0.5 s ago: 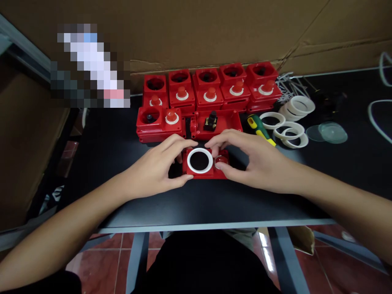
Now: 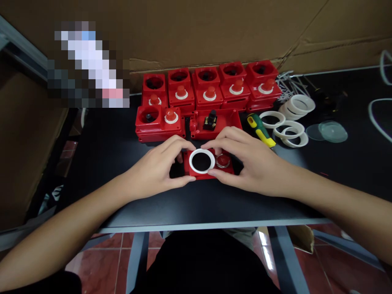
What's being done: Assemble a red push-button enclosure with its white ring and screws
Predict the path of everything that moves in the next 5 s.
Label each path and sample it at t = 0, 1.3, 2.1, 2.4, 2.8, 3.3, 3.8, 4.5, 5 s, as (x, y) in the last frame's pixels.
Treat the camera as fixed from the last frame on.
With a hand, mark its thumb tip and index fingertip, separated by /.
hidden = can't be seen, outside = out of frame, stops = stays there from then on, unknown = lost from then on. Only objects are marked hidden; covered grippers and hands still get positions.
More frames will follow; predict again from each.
white threaded plastic ring: (202, 161) (206, 166) stops
left hand: (194, 178)/(194, 156) (198, 183)/(195, 157) (196, 183)/(194, 160) (196, 183)/(194, 161) (196, 184)/(194, 162) (197, 184)/(192, 164) (197, 183)/(193, 163) stops
right hand: (208, 171)/(202, 154) (203, 185)/(201, 156) (206, 182)/(196, 157) (208, 187)/(193, 155) (208, 189)/(195, 150) (211, 185)/(197, 154) (210, 181)/(199, 155) (216, 178)/(195, 158) (212, 179)/(196, 159)

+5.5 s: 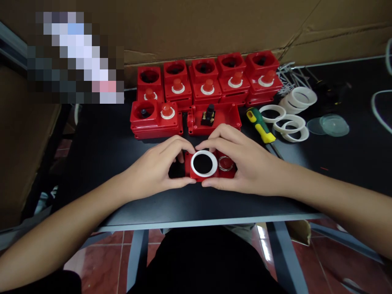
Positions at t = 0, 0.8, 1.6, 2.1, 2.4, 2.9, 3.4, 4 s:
right hand: (201, 186)/(196, 155) (204, 181)/(197, 156) (201, 179)/(202, 157) (201, 184)/(205, 155) (206, 174)/(210, 156) (205, 179)/(216, 159) (222, 171)/(224, 172) (211, 173)/(210, 156)

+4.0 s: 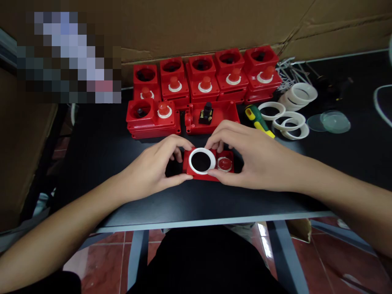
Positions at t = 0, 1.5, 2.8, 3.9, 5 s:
right hand: (209, 172)/(207, 155) (212, 173)/(197, 155) (209, 175)/(199, 159) stops

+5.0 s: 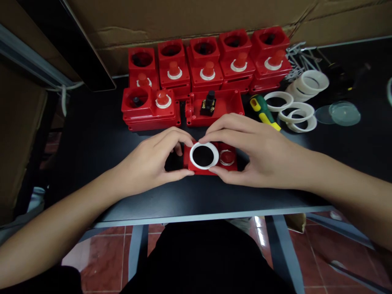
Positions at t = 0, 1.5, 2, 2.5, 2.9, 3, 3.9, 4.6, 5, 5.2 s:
left hand: (191, 172)/(193, 150) (195, 172)/(198, 149) (192, 169)/(194, 150) (200, 175)/(195, 152) (200, 173)/(196, 153) (200, 174)/(195, 153) (200, 179)/(191, 151) (199, 175)/(192, 154) stops
right hand: (211, 169)/(200, 151) (210, 170)/(199, 155) (210, 171)/(196, 158) (214, 169)/(194, 161) (204, 170)/(195, 159) (205, 167)/(193, 161) (208, 182)/(192, 154) (205, 174)/(194, 154) stops

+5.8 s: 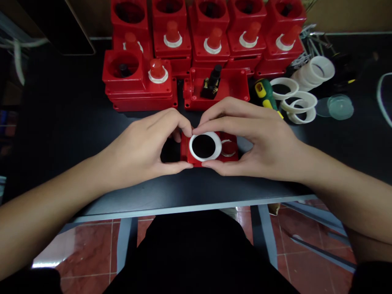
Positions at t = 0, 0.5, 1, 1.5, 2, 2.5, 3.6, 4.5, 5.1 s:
right hand: (203, 166)/(193, 145) (204, 166)/(193, 145) (207, 166)/(195, 146) (209, 177)/(193, 142) (213, 165)/(193, 142) (203, 172)/(194, 135) (200, 175)/(187, 132) (225, 160)/(203, 132) (213, 169)/(203, 146)

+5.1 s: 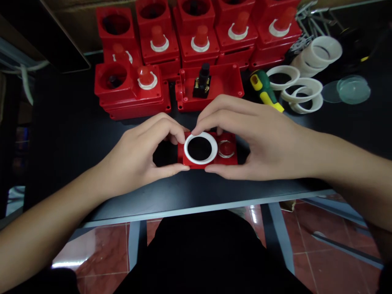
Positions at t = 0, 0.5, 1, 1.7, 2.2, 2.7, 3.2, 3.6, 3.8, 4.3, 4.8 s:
white threaded plastic ring: (200, 148) (202, 147) (202, 147) (201, 147) (202, 149) (228, 100) (240, 84) (226, 105) (224, 106) (213, 119) (199, 145)
red enclosure cover with round hole and lamp: (207, 150) (208, 150) (209, 149) (207, 150) (208, 151) (208, 151) (214, 146) (208, 148) (204, 152) (188, 166) (180, 164)
left hand: (193, 169)/(184, 147) (194, 167)/(185, 150) (193, 166)/(186, 151) (193, 166)/(180, 148) (194, 166)/(179, 148) (190, 169)/(190, 146) (186, 163)/(184, 149) (180, 169)/(176, 131) (177, 164)/(177, 130) (175, 152)/(176, 128) (174, 141)/(177, 112)
right hand: (208, 171)/(195, 149) (208, 165)/(194, 155) (198, 176)/(191, 140) (197, 172)/(185, 135) (199, 172)/(185, 143) (225, 123)/(200, 99) (230, 93)/(223, 78) (227, 102)/(205, 104) (229, 107)/(204, 102) (220, 143)/(195, 106) (208, 172)/(190, 134)

